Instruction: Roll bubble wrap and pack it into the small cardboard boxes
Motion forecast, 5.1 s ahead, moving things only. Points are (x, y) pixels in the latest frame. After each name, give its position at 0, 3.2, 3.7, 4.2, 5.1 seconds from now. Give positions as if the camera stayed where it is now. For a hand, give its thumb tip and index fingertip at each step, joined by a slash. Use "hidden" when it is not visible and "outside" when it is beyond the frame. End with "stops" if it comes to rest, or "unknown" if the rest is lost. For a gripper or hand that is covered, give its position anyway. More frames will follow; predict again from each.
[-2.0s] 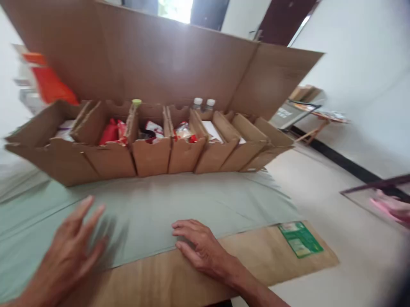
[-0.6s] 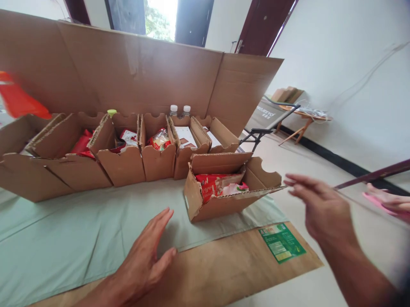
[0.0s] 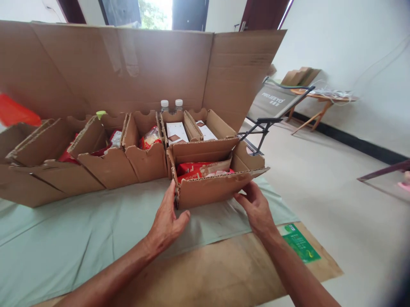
small cardboard box with red snack packets: (211, 175) (176, 174) stops
bubble wrap sheet: hidden outside outside outside (73, 269)
left hand: (186, 210)/(176, 177) outside outside outside (29, 283)/(25, 288)

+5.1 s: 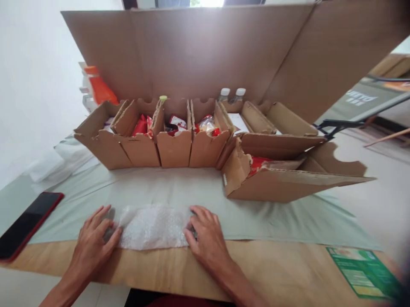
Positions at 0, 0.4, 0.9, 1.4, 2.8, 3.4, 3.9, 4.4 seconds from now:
small cardboard box with red snack packets: (282, 171) (282, 171) (282, 171) (278, 172) (292, 173) stops
bubble wrap sheet: (152, 227) (189, 224) (225, 216) (225, 216) (203, 217) (200, 242) (206, 241) (194, 227)
left hand: (118, 227)/(113, 229) (146, 216)/(143, 202) (171, 221)/(176, 206) (229, 215)/(231, 184) (179, 224)/(184, 206) (155, 217)/(156, 219) (185, 195)/(194, 183) (178, 253)/(182, 230)
right hand: (189, 227)/(189, 228) (228, 232)/(227, 226) (293, 219)/(294, 207) (332, 187)/(322, 185) (254, 240)/(246, 221) (232, 233)/(235, 239) (218, 262)/(221, 232) (233, 279)/(225, 258)

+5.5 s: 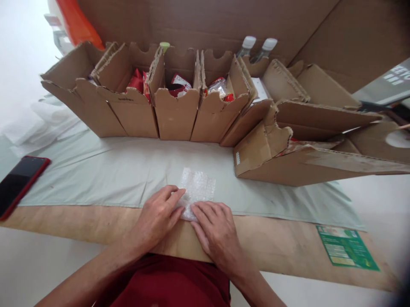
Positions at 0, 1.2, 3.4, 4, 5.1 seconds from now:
small cardboard box with red snack packets: (307, 149) (307, 149) (312, 165) (258, 189) (383, 200)
bubble wrap sheet: (195, 194) (217, 244) hidden hidden hidden
left hand: (177, 205)/(186, 193) (206, 246)/(217, 221) unknown
right hand: (199, 220)/(190, 212) (212, 254)/(215, 215) (362, 193)/(352, 177) (293, 207)/(299, 186) (357, 239)/(354, 216)

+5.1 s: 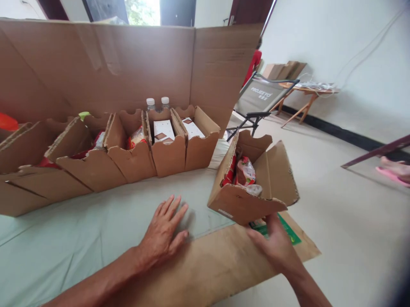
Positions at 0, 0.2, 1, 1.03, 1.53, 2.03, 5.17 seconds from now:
small cardboard box with red snack packets: (251, 183) (251, 170) (224, 130) stops
small cardboard box with white carton: (197, 138) (197, 138) (197, 138) (197, 138) (200, 152) (218, 207) (149, 176)
left hand: (184, 232)/(189, 208) (189, 248)/(194, 223) (187, 247)/(195, 222) (187, 247)/(195, 222) (174, 228)/(175, 208) (163, 271)/(163, 238) outside
right hand: (250, 221)/(251, 200) (245, 196)/(249, 187) (237, 150)/(240, 144) (235, 149)/(237, 141) (213, 170)/(208, 171) (245, 202)/(239, 187) unknown

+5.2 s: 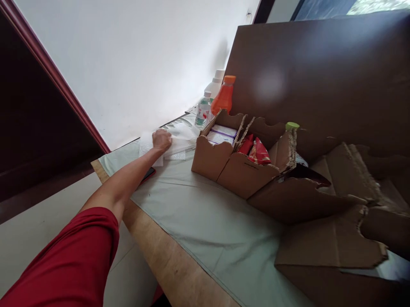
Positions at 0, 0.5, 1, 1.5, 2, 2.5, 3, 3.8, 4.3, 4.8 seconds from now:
small cardboard box with white carton: (346, 260) (346, 260) (346, 260) (346, 260) (346, 260) outside hidden hidden hidden hidden
long bubble wrap strip: (179, 136) (173, 131) (229, 291) outside outside outside outside outside outside outside
left hand: (178, 136)/(175, 131) (162, 124)/(165, 126) (281, 287)/(278, 301) outside (311, 300)/(303, 252) outside/(346, 265) outside outside/(231, 298) outside/(348, 270) outside

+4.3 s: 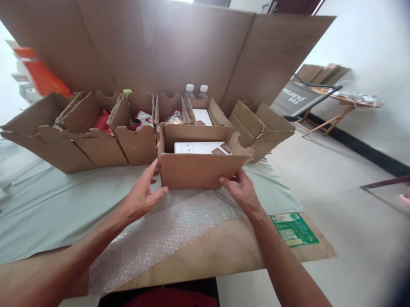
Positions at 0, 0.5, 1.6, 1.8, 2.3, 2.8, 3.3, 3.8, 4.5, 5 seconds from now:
small cardboard box with white carton: (200, 159) (239, 160) (224, 157) stops
long bubble wrap strip: (160, 237) (160, 237) (152, 230) (158, 215) (164, 210) (161, 213) (158, 213) (159, 214) (165, 211) (158, 234)
left hand: (165, 188)/(159, 160) (200, 187)/(198, 158) (113, 258)/(131, 244) (123, 261)/(136, 242) (136, 231)/(137, 239) (135, 259)/(148, 240) (143, 250)/(150, 233) (144, 234)/(149, 224) (137, 226)/(140, 222) (161, 240)/(162, 225)
right hand: (220, 176)/(225, 167) (252, 176)/(255, 169) (172, 200)/(157, 184) (174, 267)/(165, 231) (174, 230)/(175, 212) (170, 245)/(160, 245) (170, 246)/(157, 244) (168, 243)/(159, 236) (173, 225)/(166, 220) (176, 240)/(176, 219)

